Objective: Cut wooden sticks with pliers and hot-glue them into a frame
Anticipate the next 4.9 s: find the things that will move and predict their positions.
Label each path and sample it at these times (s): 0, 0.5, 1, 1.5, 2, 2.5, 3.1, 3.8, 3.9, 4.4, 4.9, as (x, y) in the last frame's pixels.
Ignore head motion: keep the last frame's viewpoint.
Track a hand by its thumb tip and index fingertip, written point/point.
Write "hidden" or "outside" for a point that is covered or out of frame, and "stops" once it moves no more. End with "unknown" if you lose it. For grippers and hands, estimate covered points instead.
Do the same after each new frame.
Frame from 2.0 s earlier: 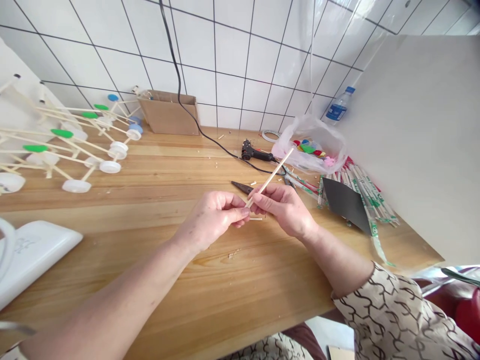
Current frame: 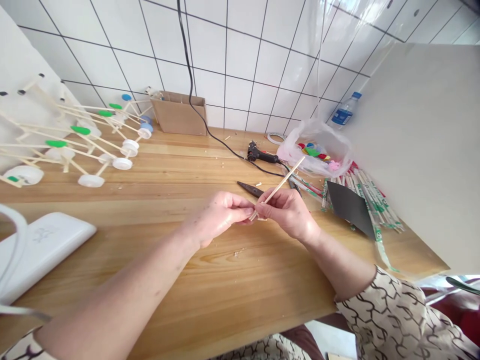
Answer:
red-handled pliers: (255, 192) (255, 192) (269, 199) (268, 199) (270, 187) (261, 193) (258, 198) stops
long wooden stick: (278, 187) (282, 183) (258, 169) (245, 160) (229, 150) (230, 154) (251, 172) stops
short wooden stick piece: (253, 215) (261, 204) (244, 193) (233, 184) (219, 174) (221, 175) (235, 191) stops
left hand: (260, 211)/(263, 218) (262, 213)/(262, 222) (252, 200)/(249, 204) (242, 190)/(238, 192) (228, 180)/(225, 183) (228, 181)/(225, 185) (238, 197)/(236, 204) (236, 198)/(233, 205) stops
right hand: (255, 208)/(257, 210) (256, 206)/(260, 209) (270, 209)/(272, 200) (282, 210)/(287, 213) (275, 202)/(269, 197) (272, 211)/(261, 205) (269, 219)/(256, 210) stops

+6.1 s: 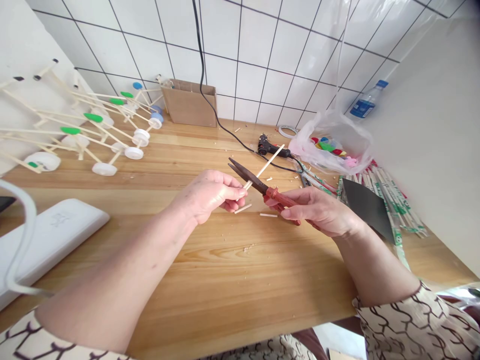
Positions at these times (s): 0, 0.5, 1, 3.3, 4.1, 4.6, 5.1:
red-handled pliers: (270, 194) (269, 195) (269, 194) (268, 202) (268, 207) (280, 193) (290, 183)
long wooden stick: (264, 168) (264, 168) (264, 169) (267, 174) (255, 187) (261, 186) (261, 186)
short wooden stick piece: (246, 186) (246, 186) (246, 186) (245, 191) (243, 197) (239, 192) (237, 195)
left hand: (248, 193)/(245, 200) (248, 193)/(245, 200) (247, 194)/(245, 200) (251, 200)/(243, 203) (242, 206)/(240, 207) (241, 201)/(237, 204) (237, 199)/(234, 203)
right hand: (281, 216)/(268, 206) (281, 217)/(267, 207) (280, 217)/(267, 207) (286, 228)/(283, 220) (284, 232)/(279, 225) unknown

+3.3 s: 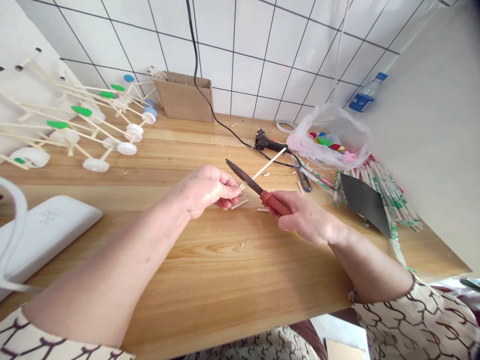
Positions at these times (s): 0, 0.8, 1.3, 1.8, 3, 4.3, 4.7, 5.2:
red-handled pliers: (265, 197) (264, 202) (277, 188) (287, 178) (288, 183) stops
long wooden stick: (263, 168) (252, 181) (258, 181) (258, 181) (259, 186) (275, 196) (276, 197) (282, 196)
short wooden stick piece: (241, 186) (239, 192) (236, 187) (234, 191) (242, 184) hidden (252, 200) (257, 197)
left hand: (248, 195)/(239, 198) (238, 201)/(236, 202) (238, 196)/(234, 199) (234, 195)/(231, 199) (241, 189)/(238, 198) (256, 201)/(255, 210) (235, 181)/(234, 186) (253, 200)/(252, 205)

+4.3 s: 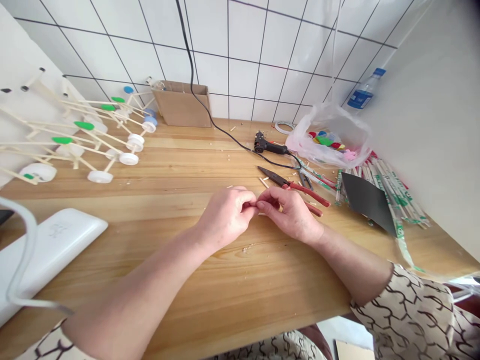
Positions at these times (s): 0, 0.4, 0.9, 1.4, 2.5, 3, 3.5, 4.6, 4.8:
long wooden stick: (273, 202) (274, 202) (280, 202) (274, 194) (277, 181) (282, 186) (283, 186) (263, 207) (263, 207)
short wooden stick piece: hidden (252, 205) (256, 202) (248, 195) (260, 196) (263, 202) (264, 194) (255, 223) (257, 221)
left hand: (256, 205)/(255, 215) (234, 187)/(234, 191) (253, 204)/(253, 209) (246, 199)/(244, 205) (266, 202)/(264, 207) (266, 205)/(264, 210) (268, 204)/(266, 215) (252, 201)/(255, 197) (252, 201)/(255, 197)
right hand: (258, 203)/(258, 207) (264, 204)/(260, 206) (263, 203)/(258, 203) (276, 189)/(273, 190) (265, 194)/(269, 197) (268, 194)/(273, 199) (264, 198)/(265, 202) (256, 223)/(255, 229) (256, 221)/(256, 227)

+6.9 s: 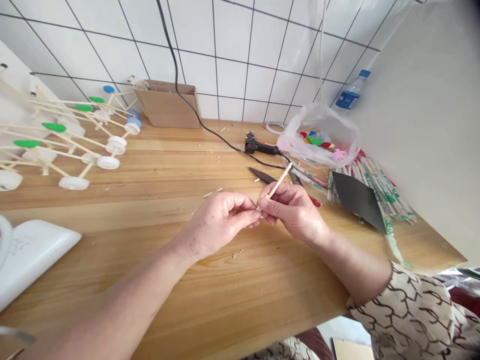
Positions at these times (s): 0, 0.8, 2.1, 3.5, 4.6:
red-handled pliers: (279, 185) (279, 185) (279, 185) (276, 185) (254, 192)
long wooden stick: (275, 186) (273, 188) (270, 192) (242, 170) (229, 168)
short wooden stick piece: (259, 207) (258, 207) (256, 208) (232, 186) (222, 182)
left hand: (261, 214)/(261, 224) (260, 215)/(258, 226) (262, 214)/(259, 221) (239, 190)/(234, 196) (227, 185)/(224, 191)
right hand: (259, 202)/(262, 204) (257, 201)/(262, 205) (256, 204)/(258, 206) (284, 195)/(290, 203) (268, 211)/(258, 207)

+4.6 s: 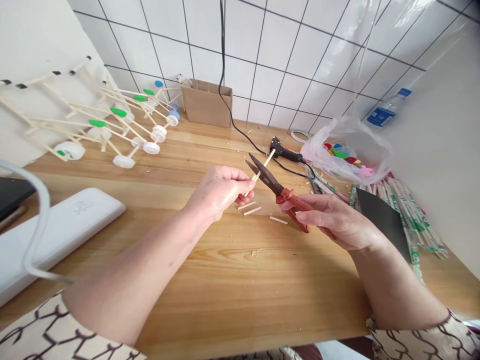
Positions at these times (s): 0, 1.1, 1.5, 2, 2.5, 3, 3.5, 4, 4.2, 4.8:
red-handled pliers: (282, 195) (280, 200) (280, 200) (281, 201) (280, 201) (281, 202) stops
long wooden stick: (262, 169) (271, 180) (272, 179) (272, 179) (272, 180) (272, 180) stops
short wooden stick piece: (253, 181) (259, 191) (259, 190) (260, 190) (260, 190) (260, 191) stops
left hand: (257, 184)/(254, 190) (262, 194)/(259, 201) (261, 194)/(259, 200) (260, 194)/(259, 200) (260, 194)/(259, 200) (261, 195)/(258, 202) stops
right hand: (296, 215)/(284, 210) (293, 222)/(280, 215) (294, 222)/(280, 216) (294, 223)/(281, 217) (294, 221)/(282, 217) (292, 224)/(285, 215) (294, 230)/(281, 213) (297, 234)/(281, 215) (298, 233)/(282, 216) (303, 237)/(288, 227)

